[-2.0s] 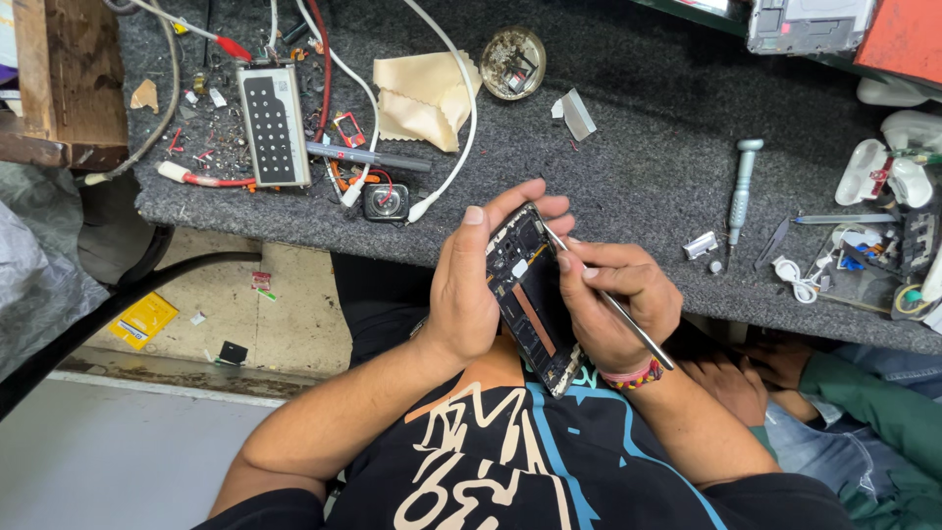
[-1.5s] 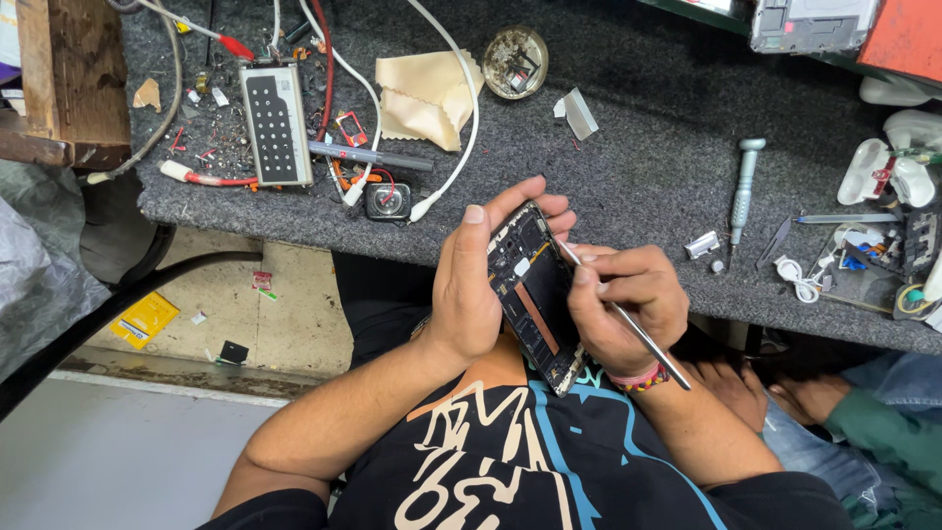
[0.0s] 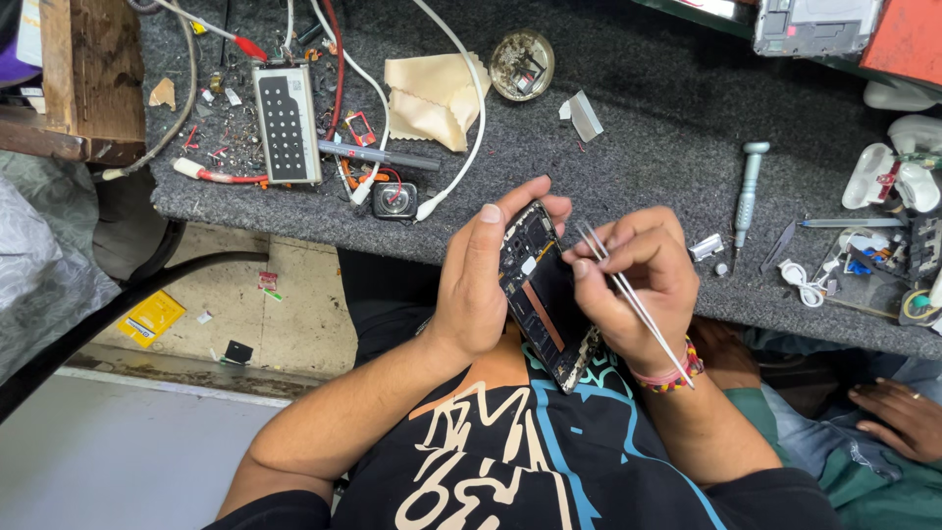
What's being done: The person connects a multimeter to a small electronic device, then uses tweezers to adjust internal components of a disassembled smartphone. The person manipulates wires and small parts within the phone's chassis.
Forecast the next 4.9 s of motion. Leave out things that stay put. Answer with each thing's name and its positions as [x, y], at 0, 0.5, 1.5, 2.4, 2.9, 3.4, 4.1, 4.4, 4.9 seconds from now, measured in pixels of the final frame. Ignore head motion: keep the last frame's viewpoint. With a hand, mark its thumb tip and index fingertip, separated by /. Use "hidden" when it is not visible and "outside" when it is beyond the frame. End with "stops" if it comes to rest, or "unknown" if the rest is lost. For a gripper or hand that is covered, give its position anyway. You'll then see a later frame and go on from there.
disassembled black smartphone chassis: [548, 297] [545, 297] [548, 301] [556, 303] [558, 303] [567, 314] [572, 322] stops
metal tweezers: [633, 300] [616, 293] [608, 287] [611, 285] [617, 290] [594, 287] [636, 290] [617, 291] [586, 293]
left hand: [484, 209]/[548, 184] [484, 210]/[548, 187] [491, 214]/[555, 194] [502, 214]/[560, 191] [502, 211]/[562, 196] [534, 228]/[564, 201] [522, 222]/[570, 216] [526, 223]/[557, 187] [547, 224]/[563, 191]
right hand: [586, 257]/[607, 265] [571, 256]/[596, 271] [564, 255]/[590, 267] [570, 214]/[574, 215] [579, 218]/[581, 215] [570, 236]/[575, 223] [619, 214]/[610, 226] [583, 228]/[585, 216] [573, 233]/[581, 226]

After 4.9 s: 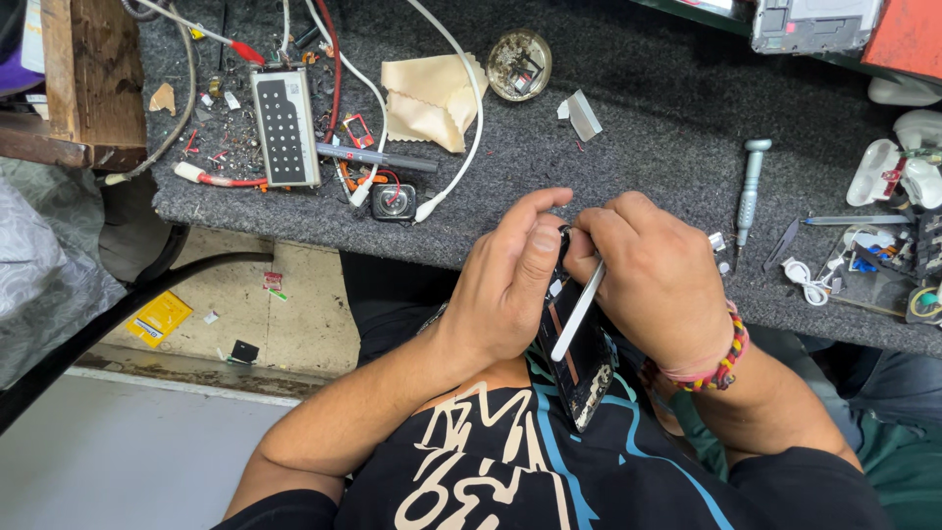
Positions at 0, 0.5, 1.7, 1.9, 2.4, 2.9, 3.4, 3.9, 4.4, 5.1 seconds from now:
disassembled black smartphone chassis: [573, 328] [567, 326] [564, 348] [560, 349] [556, 352] [555, 354] [554, 352] [553, 358] stops
metal tweezers: [587, 296] [704, 281] [649, 294] [647, 291] [652, 286] [643, 293] [655, 302] [642, 297] [615, 297] [640, 304]
left hand: [548, 228]/[564, 194] [522, 219]/[564, 203] [518, 226]/[568, 232] [518, 228]/[568, 236] [515, 226]/[570, 236] [521, 226]/[577, 239] [517, 223]/[578, 238] [515, 222]/[576, 244] [523, 228]/[585, 258] [514, 226]/[581, 252]
right hand: [575, 236]/[582, 229] [667, 222]/[645, 240] [592, 268]/[619, 278] [588, 274]/[615, 277] [591, 270]/[621, 274] [581, 277]/[614, 282] [593, 268]/[626, 287] [576, 276]/[604, 285] [552, 289]/[581, 292] [573, 280]/[605, 293]

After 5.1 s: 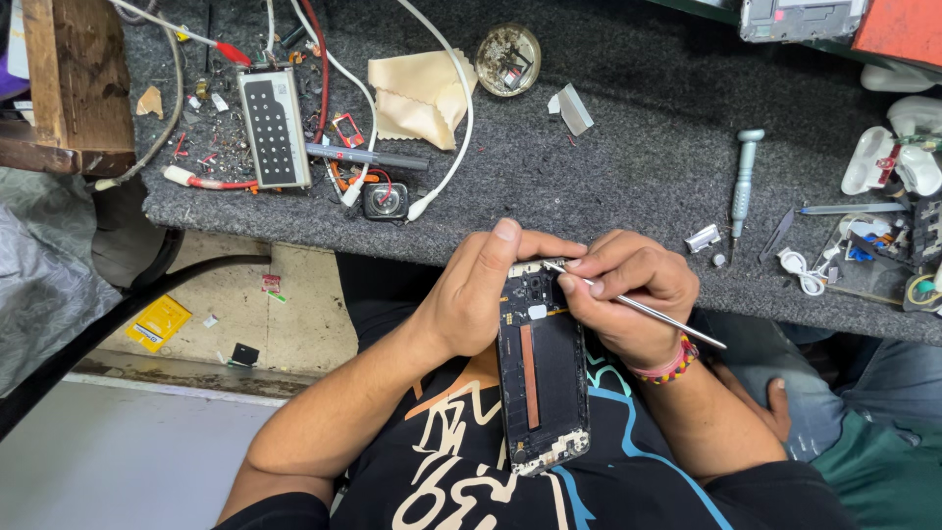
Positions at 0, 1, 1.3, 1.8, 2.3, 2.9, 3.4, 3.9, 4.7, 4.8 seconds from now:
disassembled black smartphone chassis: [543, 367] [542, 372] [542, 373] [555, 366] [545, 374] [545, 375] [522, 349] [523, 343] stops
metal tweezers: [634, 305] [627, 311] [628, 316] [605, 314] [617, 283] [617, 279] [656, 304] [638, 293] [715, 289] [660, 292]
left hand: [505, 228]/[574, 254] [487, 234]/[580, 265] [493, 235]/[581, 266] [517, 251]/[570, 249] [518, 234]/[546, 242] [519, 242]/[548, 242] [486, 180]/[563, 235] [490, 188]/[579, 208] [485, 183]/[582, 228] [482, 182]/[579, 226]
right hand: [567, 283]/[599, 295] [555, 290]/[589, 297] [558, 288]/[592, 297] [533, 269]/[545, 247] [535, 265]/[533, 248] [536, 265]/[534, 251] [597, 267]/[610, 267] [587, 249]/[611, 253] [692, 264]/[666, 268] [611, 279]/[626, 286]

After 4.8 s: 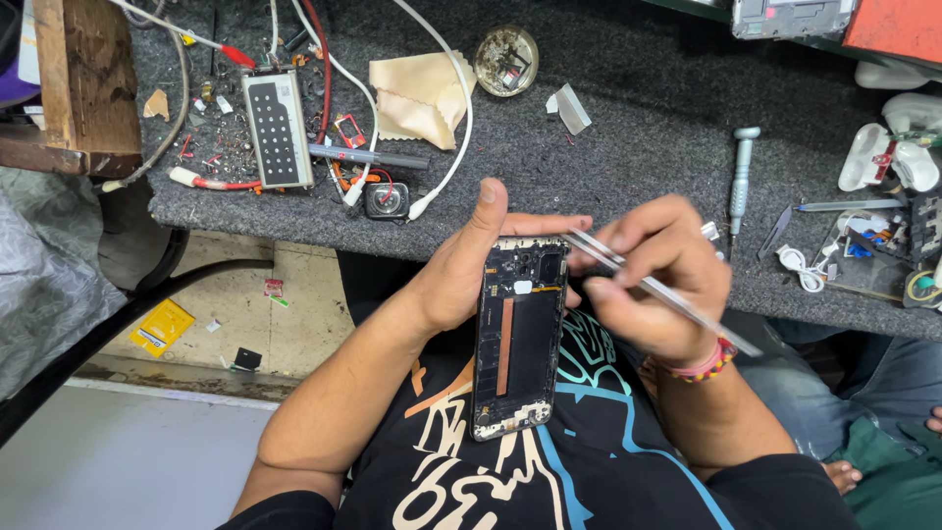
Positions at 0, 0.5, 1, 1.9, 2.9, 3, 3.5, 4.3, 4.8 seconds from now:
disassembled black smartphone chassis: [520, 337] [520, 347] [519, 349] [518, 353] [520, 353] [520, 351] [522, 357] [523, 273] [516, 207]
metal tweezers: [659, 290] [626, 301] [622, 300] [600, 288] [603, 285] [625, 288] [580, 291] [709, 315] [655, 278]
left hand: [482, 181]/[579, 225] [487, 188]/[589, 225] [488, 192]/[586, 230] [478, 195]/[582, 237] [478, 203]/[581, 226] [482, 193]/[588, 221] [505, 204]/[570, 248] [416, 205]/[518, 151] [488, 187]/[438, 107]
right hand: [611, 278]/[625, 285] [561, 274]/[599, 287] [559, 271]/[594, 287] [546, 279]/[570, 280] [553, 276]/[579, 275] [575, 263]/[590, 259] [528, 254]/[533, 241] [685, 262]/[645, 257] [615, 259]/[632, 258]

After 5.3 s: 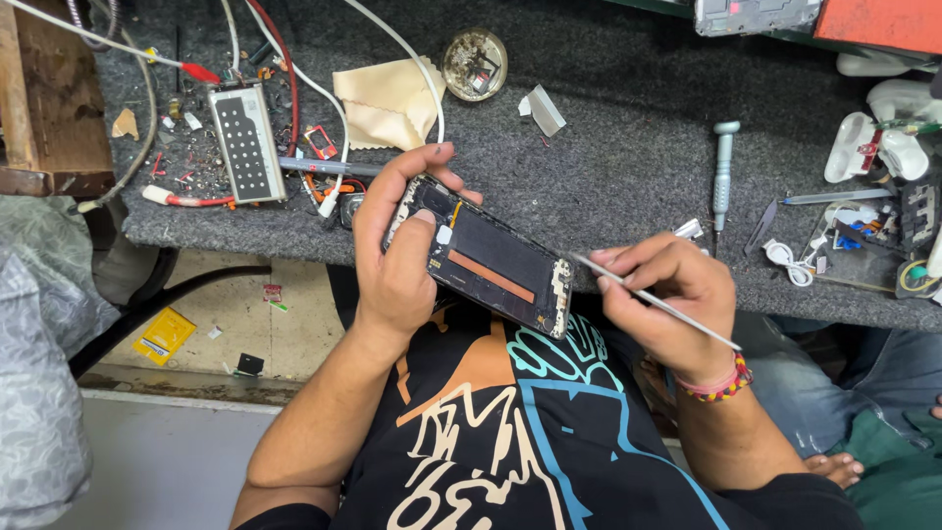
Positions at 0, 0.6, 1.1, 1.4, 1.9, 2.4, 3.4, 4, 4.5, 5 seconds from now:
disassembled black smartphone chassis: [483, 256] [486, 265] [489, 268] [489, 269] [495, 275] [495, 281] [496, 287] stops
metal tweezers: [653, 300] [651, 322] [621, 317] [610, 307] [598, 303] [589, 300] [572, 301] [570, 305] stops
left hand: [422, 219]/[449, 155] [425, 225]/[457, 163] [431, 227]/[469, 167] [433, 224]/[471, 164] [441, 223]/[478, 167] [445, 232]/[482, 174] [452, 231]/[489, 178] [453, 232]/[491, 182] stops
right hand: [607, 285]/[633, 288] [597, 300]/[627, 311] [575, 299]/[601, 303] [564, 287]/[587, 291] [552, 283]/[574, 286] [543, 276]/[569, 286] [532, 281]/[560, 287] stops

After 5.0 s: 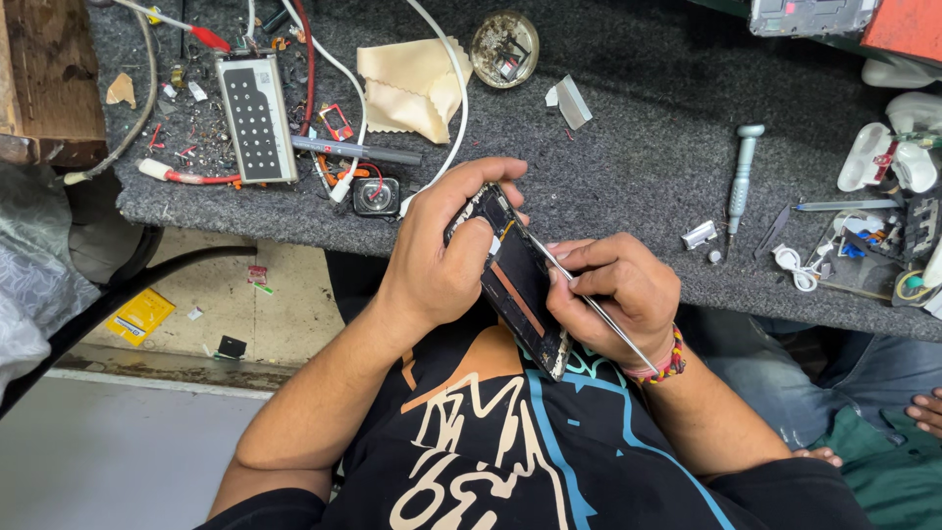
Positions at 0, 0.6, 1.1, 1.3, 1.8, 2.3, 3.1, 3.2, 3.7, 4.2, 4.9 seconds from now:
disassembled black smartphone chassis: [512, 280] [511, 281] [512, 280] [513, 281] [512, 280] [518, 282] [529, 295] stops
metal tweezers: [589, 300] [586, 303] [582, 303] [580, 301] [587, 306] [613, 304] [572, 285] [574, 291] [603, 271] [569, 278] [554, 272]
left hand: [477, 220]/[516, 169] [478, 221]/[517, 170] [478, 222]/[518, 172] [478, 222]/[518, 172] [480, 221]/[519, 170] [484, 226]/[522, 172] [501, 232]/[531, 183] [502, 231]/[532, 186] [505, 230]/[533, 190] [513, 220]/[534, 190] [511, 225]/[532, 192]
right hand: [548, 274]/[579, 283] [546, 274]/[578, 284] [542, 273]/[572, 283] [539, 270]/[569, 280] [546, 275]/[576, 287] [581, 244]/[587, 252] [539, 251]/[551, 244] [541, 253]/[551, 247] [569, 231]/[573, 226] [544, 253]/[550, 246] [539, 254]/[553, 248]

